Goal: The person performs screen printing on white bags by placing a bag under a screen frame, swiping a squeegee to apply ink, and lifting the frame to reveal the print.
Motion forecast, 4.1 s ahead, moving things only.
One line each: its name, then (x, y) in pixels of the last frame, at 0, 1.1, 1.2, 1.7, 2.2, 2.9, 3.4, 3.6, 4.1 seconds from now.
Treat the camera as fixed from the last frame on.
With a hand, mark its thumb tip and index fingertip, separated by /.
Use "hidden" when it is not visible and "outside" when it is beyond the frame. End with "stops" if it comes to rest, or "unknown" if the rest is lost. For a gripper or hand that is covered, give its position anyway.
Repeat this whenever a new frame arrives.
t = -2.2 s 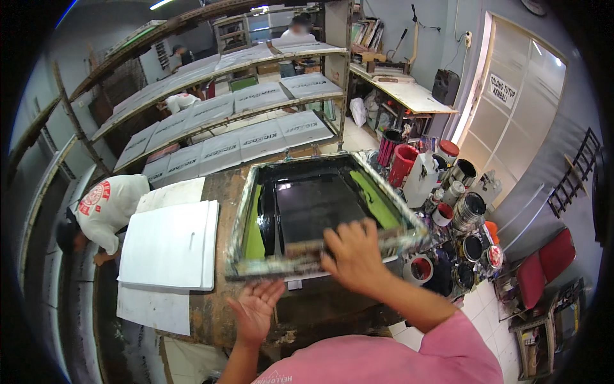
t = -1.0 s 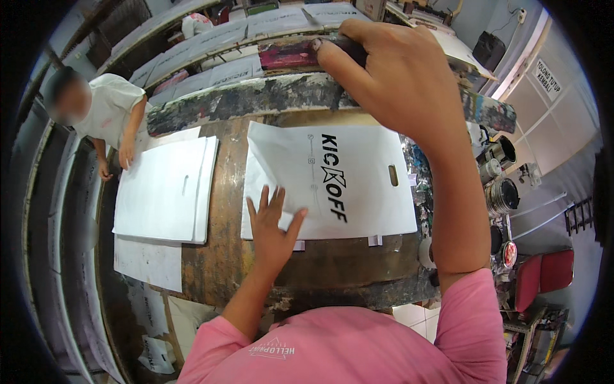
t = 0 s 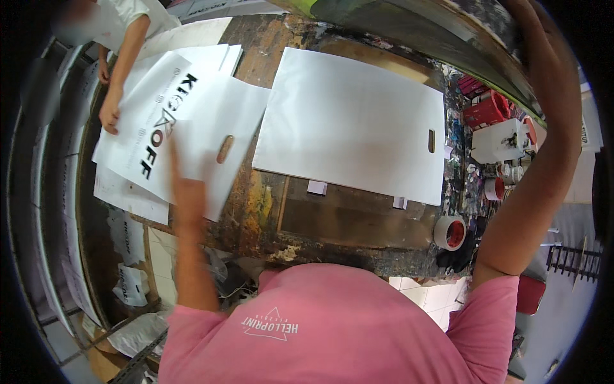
ink-stained screen printing frame: (432, 38) (379, 115) (371, 116) (356, 118) (364, 115) (371, 98) (412, 21) (440, 28) (440, 54)
wooden squeegee: hidden (394, 184) (390, 180) (373, 57) (365, 166) (407, 149) outside (477, 3) (483, 32)
white plastic bag: (350, 125) (350, 125) (350, 125) (350, 125) (350, 125) (350, 125) (362, 130) (379, 119) (275, 115)
left hand: (213, 158)/(177, 131) (200, 198)/(265, 179) (228, 197)/(277, 191) (244, 206)/(269, 202) (245, 201)/(275, 197) (261, 226)/(278, 167) (319, 194)/(281, 156) (311, 146)/(296, 117) (159, 140)/(152, 125)

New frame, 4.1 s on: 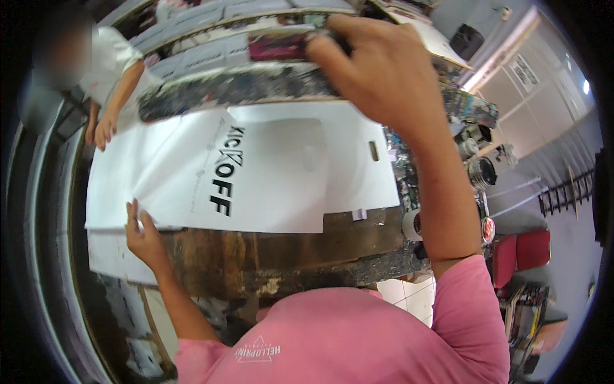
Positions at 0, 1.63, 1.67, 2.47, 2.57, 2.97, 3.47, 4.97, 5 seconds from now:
ink-stained screen printing frame: (312, 86) (311, 130) (315, 132) (305, 156) (304, 155) (308, 151) (304, 110) (253, 89) (263, 86)
wooden squeegee: (341, 48) (332, 153) (340, 173) (303, 139) (300, 119) (324, 200) (343, 123) (328, 53) (339, 53)
white plastic bag: (230, 173) (57, 162) (57, 162) hidden hidden hidden hidden hidden hidden
white plastic bag: (347, 158) (347, 158) (347, 158) (347, 158) (347, 158) (347, 158) (347, 158) (152, 203) (157, 195)
left hand: (141, 213)/(133, 201) (172, 268)/(220, 201) (162, 263)/(221, 210) (222, 264)/(251, 261) (221, 262)/(250, 259) (216, 257)/(249, 249) (247, 236)/(232, 193) (107, 229)/(94, 228) (106, 226)/(90, 230)
right hand: (315, 43)/(343, 44) (305, 163)/(326, 113) (306, 186)/(324, 139) (289, 153)/(290, 136) (283, 133)/(288, 120) (304, 212)/(310, 198) (322, 136)/(347, 119) (330, 57)/(351, 48) (332, 55)/(351, 44)

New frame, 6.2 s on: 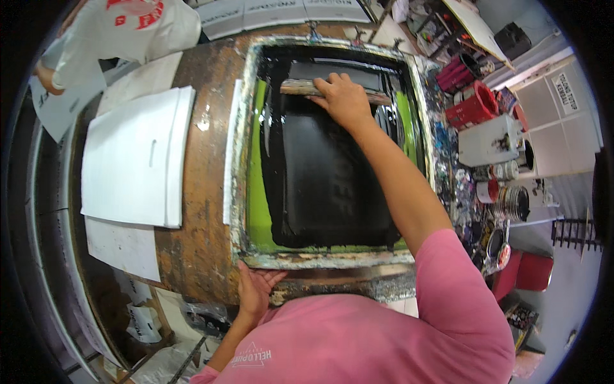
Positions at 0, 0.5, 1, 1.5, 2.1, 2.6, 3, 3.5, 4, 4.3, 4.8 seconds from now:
ink-stained screen printing frame: (334, 154) (337, 154) (359, 180) (378, 149) (424, 106) (430, 116) (362, 185) (337, 157) (333, 153) (332, 149) (346, 155)
wooden squeegee: (336, 92) (345, 235) (385, 229) (457, 68) (473, 27) (470, 45) (403, 195) (351, 248) (337, 123) (337, 91) (363, 246)
white plastic bag: (303, 251) (303, 251) (303, 251) (331, 174) (289, 161) (158, 157) (99, 258) (99, 258) (99, 258) hidden hidden
left hand: (236, 259)/(264, 250) (233, 251)/(266, 240) (192, 290)/(238, 245) (291, 234)/(252, 202) (174, 199)/(160, 179) (103, 197)/(84, 203) (178, 325)/(224, 218) (225, 248)/(268, 239) (228, 263)/(266, 252) (228, 259)/(261, 243) (219, 260)/(264, 242)
right hand: (314, 100)/(320, 85) (324, 247)/(330, 225) (338, 242)/(363, 222) (427, 81)/(460, 58) (439, 2)/(474, 32) (416, 9)/(442, 27) (354, 209)/(410, 129) (333, 260)/(338, 239) (320, 134)/(325, 117) (314, 101)/(325, 90) (339, 255)/(348, 236)

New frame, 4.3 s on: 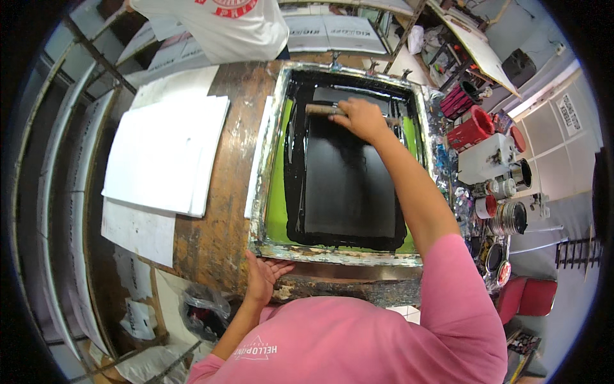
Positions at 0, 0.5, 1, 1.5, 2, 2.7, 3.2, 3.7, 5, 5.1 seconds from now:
ink-stained screen printing frame: (345, 163) (357, 167) (372, 137) (384, 86) (414, 103) (392, 105) (350, 162) (344, 168) (378, 160) (389, 157)
wooden squeegee: (353, 114) (367, 245) (423, 135) (437, 47) (449, 67) (440, 71) (372, 201) (354, 99) (406, 183) (415, 158)
white plastic bag: hidden hidden (343, 195) (349, 168) (293, 160) (182, 146) (203, 51) (203, 51) hidden hidden
white plastic bag: hidden hidden hidden hidden (453, 218) (453, 218) (453, 218) (453, 218) (453, 218) (350, 221)
left hand: (244, 249)/(274, 244) (237, 248)/(278, 239) (304, 232)/(275, 190) (311, 219)/(284, 187) (194, 183)/(187, 165) (210, 185)/(191, 154) (254, 248)/(280, 243) (251, 250)/(272, 248) (269, 256)/(270, 196) (305, 237)/(276, 190)
right hand: (333, 121)/(343, 113) (345, 252)/(355, 235) (395, 137)/(425, 132) (425, 43)/(446, 50) (422, 51)/(443, 66) (412, 68)/(442, 36) (371, 208)/(361, 186) (339, 103)/(341, 91) (368, 189)/(396, 178) (379, 161)/(410, 153)

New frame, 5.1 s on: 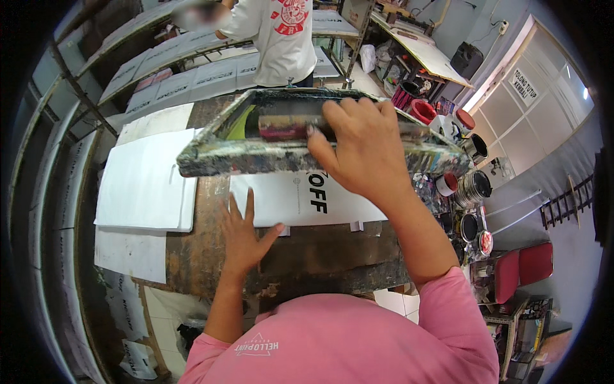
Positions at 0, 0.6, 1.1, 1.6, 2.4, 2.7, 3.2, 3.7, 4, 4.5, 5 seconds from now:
ink-stained screen printing frame: (317, 132) (326, 102) (332, 109) (315, 140) (309, 173) (307, 170) (310, 168) (329, 125) (336, 99) (346, 84) (344, 89)
wooden squeegee: (336, 129) (335, 74) (340, 79) (337, 159) (312, 178) (308, 123) (336, 227) (352, 110) (355, 69) (355, 56) (350, 61)
white plastic bag: (307, 197) (315, 171) (255, 180) (191, 183) (191, 183) (191, 183) (191, 183) hidden hidden hidden hidden
white plastic bag: hidden hidden (374, 178) (374, 178) hidden hidden hidden (313, 189) (314, 174) (315, 171) (303, 165)
left hand: (278, 230)/(249, 196) (274, 206)/(246, 184) (173, 203)/(165, 194) (214, 235)/(243, 188) (241, 259)/(267, 255) (242, 258)/(266, 254) (238, 252)/(266, 245) (276, 222)/(254, 189) (286, 235)/(259, 212) (284, 231)/(256, 209) (226, 192)/(219, 174)
right hand: (310, 136)/(332, 128) (305, 76)/(330, 74) (305, 78)/(329, 76) (308, 172)/(327, 124) (300, 190)/(302, 172) (292, 131)/(300, 124) (316, 234)/(323, 220) (318, 113)/(340, 106) (319, 64)/(343, 68) (317, 46)/(327, 36) (312, 56)/(332, 61)

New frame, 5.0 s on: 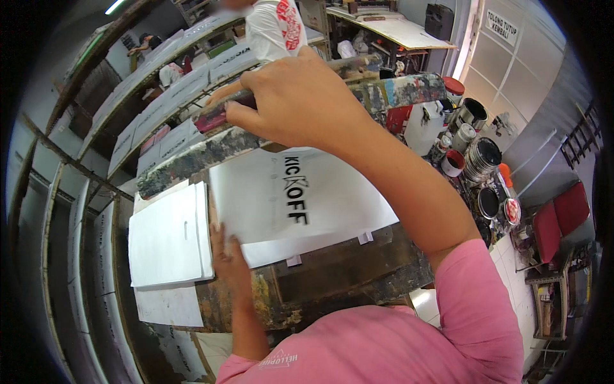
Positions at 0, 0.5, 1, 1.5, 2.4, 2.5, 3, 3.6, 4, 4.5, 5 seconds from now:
ink-stained screen printing frame: (288, 123) (281, 126) (269, 128) (294, 193) (314, 199) (312, 198) (309, 197) (274, 181) (267, 153) (273, 157) (273, 151)
wooden squeegee: (283, 91) (285, 90) (283, 89) (336, 233) (302, 160) (303, 166) (331, 248) (283, 171) (260, 121) (266, 125) (264, 118)
white plastic bag: (293, 197) (225, 256) (188, 243) (168, 171) hidden hidden hidden hidden hidden hidden hidden
left hand: (233, 237)/(223, 222) (159, 265)/(153, 255) (188, 242)/(177, 232) (231, 282)/(262, 271) (263, 292)/(285, 288) (263, 292)/(285, 288) (258, 284)/(282, 277) (240, 255)/(238, 229) (313, 263)/(282, 241) (313, 250)/(287, 229) (279, 195)/(263, 183)
right hand: (239, 108)/(269, 97) (243, 106)/(275, 98) (244, 102)/(271, 88) (332, 242)/(321, 221) (289, 171)/(294, 160) (291, 178)/(296, 166) (317, 263)/(321, 246) (262, 184)/(284, 167) (225, 116)/(273, 119) (227, 133)/(267, 124) (231, 133)/(260, 112)

